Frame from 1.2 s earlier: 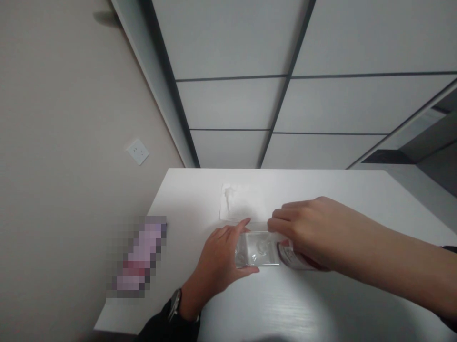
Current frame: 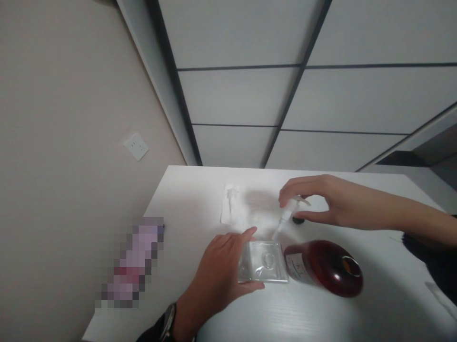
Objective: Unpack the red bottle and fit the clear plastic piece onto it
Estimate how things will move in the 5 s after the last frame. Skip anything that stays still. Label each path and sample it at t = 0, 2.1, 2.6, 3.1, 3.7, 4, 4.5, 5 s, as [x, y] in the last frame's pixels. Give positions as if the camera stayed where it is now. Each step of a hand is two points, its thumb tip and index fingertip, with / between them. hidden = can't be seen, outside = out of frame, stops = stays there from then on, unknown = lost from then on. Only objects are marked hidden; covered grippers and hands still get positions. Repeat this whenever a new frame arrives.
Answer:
white pump dispenser head: [288, 212] [252, 200] stops
dark red round bottle: [326, 266] [326, 266] [326, 266] [308, 252] [309, 293] [285, 314] [275, 297] [271, 298]
clear square plastic bottle: [243, 263] [243, 263] [243, 263] [243, 263] [232, 255] [226, 278] [241, 339] [238, 341]
right hand: [291, 214]/[283, 213] [255, 199]/[243, 192] [276, 195]/[270, 189] [322, 287]/[329, 236] [303, 326]/[315, 272] outside/[292, 292] outside/[280, 275] outside/[278, 275]

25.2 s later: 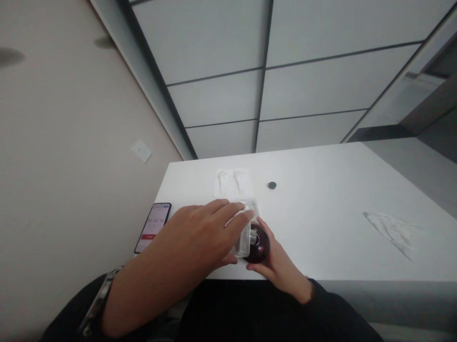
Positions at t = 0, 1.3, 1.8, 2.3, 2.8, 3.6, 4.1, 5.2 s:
clear square plastic bottle: [239, 236] [240, 237] [241, 236] [242, 236] [243, 237] [244, 237] [245, 238] [248, 240]
left hand: [225, 257]/[248, 216] [226, 257]/[250, 215] [231, 254]/[244, 217] [231, 252]/[244, 218] [230, 257]/[247, 219] [229, 251]/[247, 219] [230, 246]/[248, 220] [234, 235]/[251, 223]

